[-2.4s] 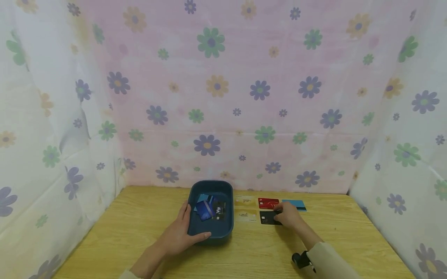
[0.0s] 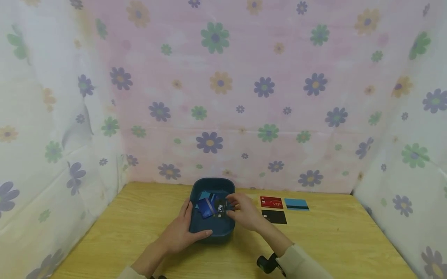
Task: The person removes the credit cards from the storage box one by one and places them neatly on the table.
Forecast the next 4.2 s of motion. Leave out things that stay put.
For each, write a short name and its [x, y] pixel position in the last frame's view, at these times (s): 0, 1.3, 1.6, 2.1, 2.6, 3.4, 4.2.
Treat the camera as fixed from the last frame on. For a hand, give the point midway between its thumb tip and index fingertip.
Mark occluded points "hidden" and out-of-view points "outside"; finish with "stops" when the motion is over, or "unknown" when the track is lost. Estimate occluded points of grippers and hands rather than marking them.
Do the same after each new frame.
right hand: [222, 205] [204, 207] [205, 207] [207, 207] [208, 205] [205, 197] [207, 195]

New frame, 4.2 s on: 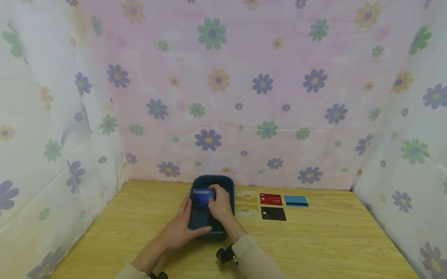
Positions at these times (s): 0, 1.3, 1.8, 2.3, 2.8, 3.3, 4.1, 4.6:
dark blue card with pale stripe: [205, 197] [222, 200] [229, 200] [240, 201] [256, 204] [278, 210] [301, 212] [303, 215]
right hand: [206, 192] [223, 193] [231, 194] [241, 197] [257, 200] [280, 205] [303, 208] [303, 210]

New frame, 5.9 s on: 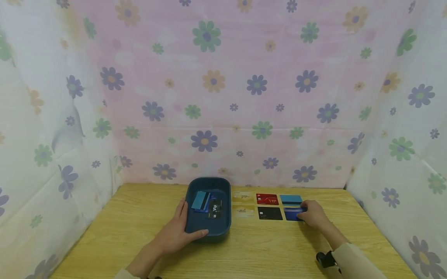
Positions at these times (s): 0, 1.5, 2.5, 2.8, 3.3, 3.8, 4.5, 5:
black VIP card: [215, 209] [215, 209] [215, 209] [215, 209] [215, 209] [211, 208] [206, 207] [205, 211]
right hand: [295, 210] [270, 204] [228, 205] [216, 206] [207, 203] [206, 206] [202, 203] [203, 207]

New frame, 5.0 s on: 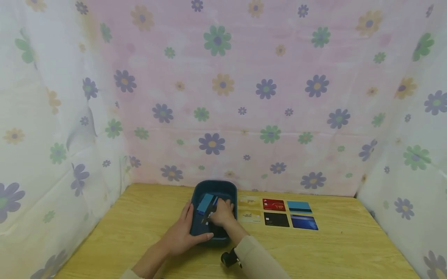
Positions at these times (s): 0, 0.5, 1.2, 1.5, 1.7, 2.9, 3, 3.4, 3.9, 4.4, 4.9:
black VIP card: [210, 213] [209, 213] [208, 215] [208, 214] [208, 214] [230, 211] [232, 209] [238, 210] [252, 212] [255, 229] [253, 232]
right hand: [209, 210] [209, 210] [206, 205] [206, 204] [205, 203] [228, 201] [231, 202] [237, 205] [252, 210] [255, 225] [252, 229]

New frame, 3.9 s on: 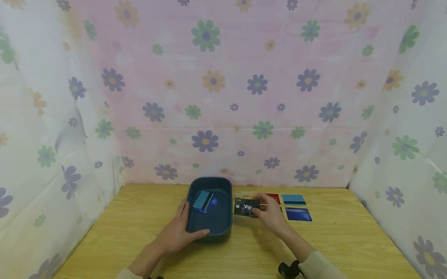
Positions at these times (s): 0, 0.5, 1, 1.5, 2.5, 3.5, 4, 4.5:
black VIP card: [247, 208] [250, 224] [248, 227] stops
right hand: [247, 205] [250, 220] [248, 224] [246, 225] [246, 224] [226, 211] [213, 207] [204, 201]

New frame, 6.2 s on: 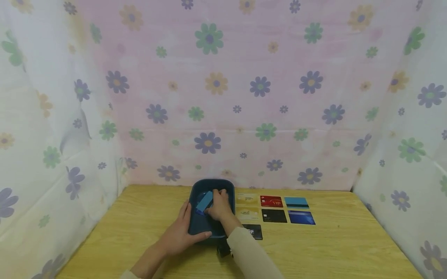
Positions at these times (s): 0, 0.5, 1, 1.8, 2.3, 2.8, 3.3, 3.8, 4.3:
light blue card with black stripe: [205, 202] [207, 203] [208, 202] [207, 200] [211, 196] [222, 199] [232, 199] [243, 203] [258, 209]
right hand: [204, 200] [209, 198] [210, 195] [210, 193] [213, 189] [224, 191] [234, 194] [243, 200] [258, 206]

